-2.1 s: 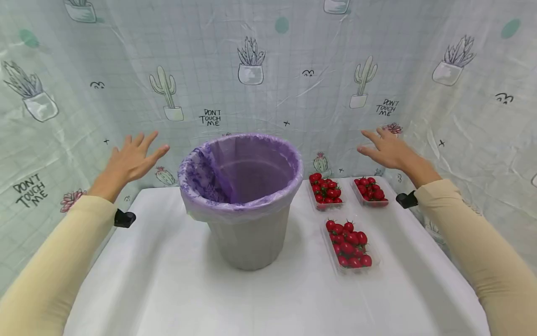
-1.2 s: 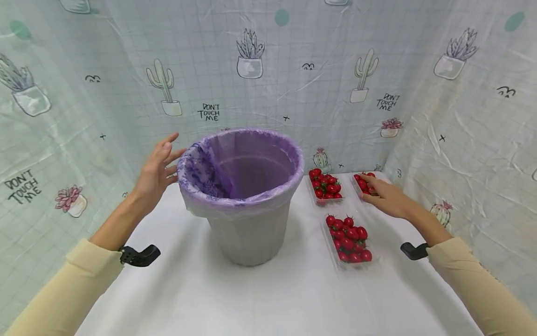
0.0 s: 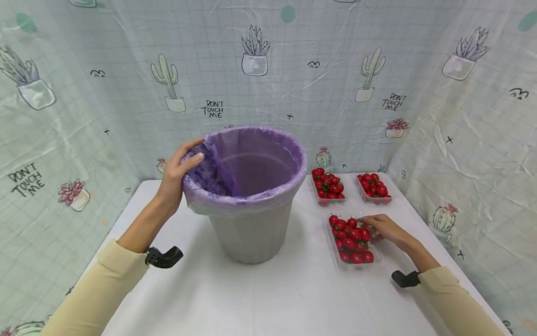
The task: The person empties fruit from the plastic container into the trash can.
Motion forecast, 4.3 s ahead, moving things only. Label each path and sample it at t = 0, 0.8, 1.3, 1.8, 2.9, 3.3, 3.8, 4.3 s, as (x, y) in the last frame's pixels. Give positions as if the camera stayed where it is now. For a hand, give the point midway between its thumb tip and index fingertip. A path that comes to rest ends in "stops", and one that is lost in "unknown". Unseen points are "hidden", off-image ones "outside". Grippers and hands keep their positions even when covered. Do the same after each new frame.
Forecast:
clear plastic tomato container: (352, 243) (353, 240) (353, 236) (356, 234) (357, 200) (356, 185) (353, 156) (331, 134)
bunch of red cherry tomatoes: (352, 240) (352, 238) (353, 234) (355, 232) (355, 199) (354, 183) (351, 153) (330, 132)
left hand: (199, 146) (201, 154) (201, 157) stops
right hand: (360, 221) (359, 210) (360, 210) (362, 208) (362, 175) (360, 156) (357, 123) (335, 101)

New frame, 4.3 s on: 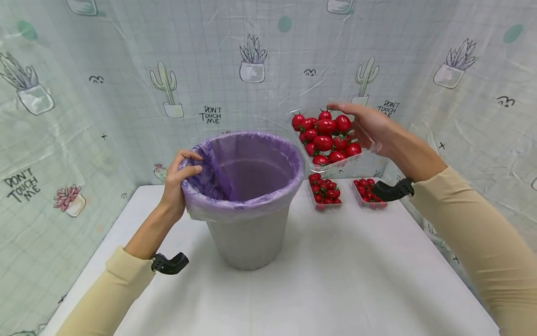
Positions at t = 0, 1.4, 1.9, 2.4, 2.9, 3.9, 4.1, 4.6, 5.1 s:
clear plastic tomato container: (328, 139) (271, 131) (266, 134) (264, 134) stops
bunch of red cherry tomatoes: (326, 137) (270, 131) (265, 133) stops
right hand: (331, 107) (281, 100) (278, 101) (276, 101) (277, 99) (275, 98) stops

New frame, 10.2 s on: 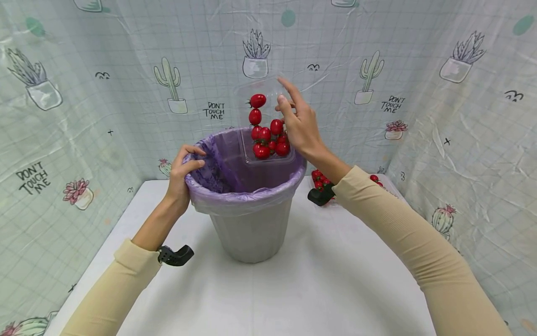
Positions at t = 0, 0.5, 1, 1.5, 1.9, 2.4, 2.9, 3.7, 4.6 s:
bunch of red cherry tomatoes: (268, 133) (268, 134) (267, 138) (268, 136) (268, 136) (268, 138) (268, 145) stops

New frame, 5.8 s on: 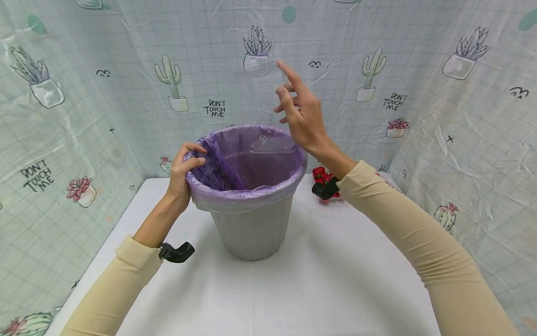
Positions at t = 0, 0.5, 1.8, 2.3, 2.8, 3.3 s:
clear plastic tomato container: (265, 109) (306, 93) (359, 215) (355, 235) (351, 251) (351, 251)
right hand: (277, 74) (323, 60) (370, 193) (358, 209) (358, 221) (368, 218)

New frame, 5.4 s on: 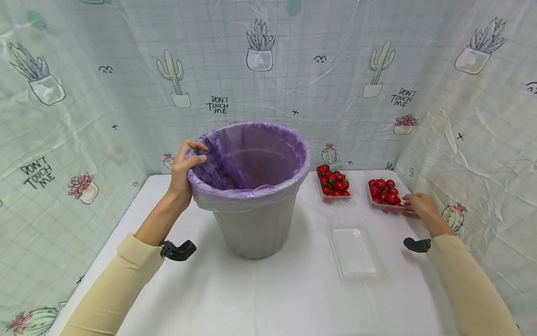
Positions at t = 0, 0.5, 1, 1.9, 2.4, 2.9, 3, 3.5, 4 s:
clear plastic container with tomatoes: (385, 195) (388, 195) (387, 194) (386, 179) (378, 166) (369, 153) (368, 150) (362, 138) (348, 128)
right hand: (404, 198) (404, 196) (404, 186) (403, 166) (395, 150) (386, 134) (385, 132) (379, 118) (365, 106)

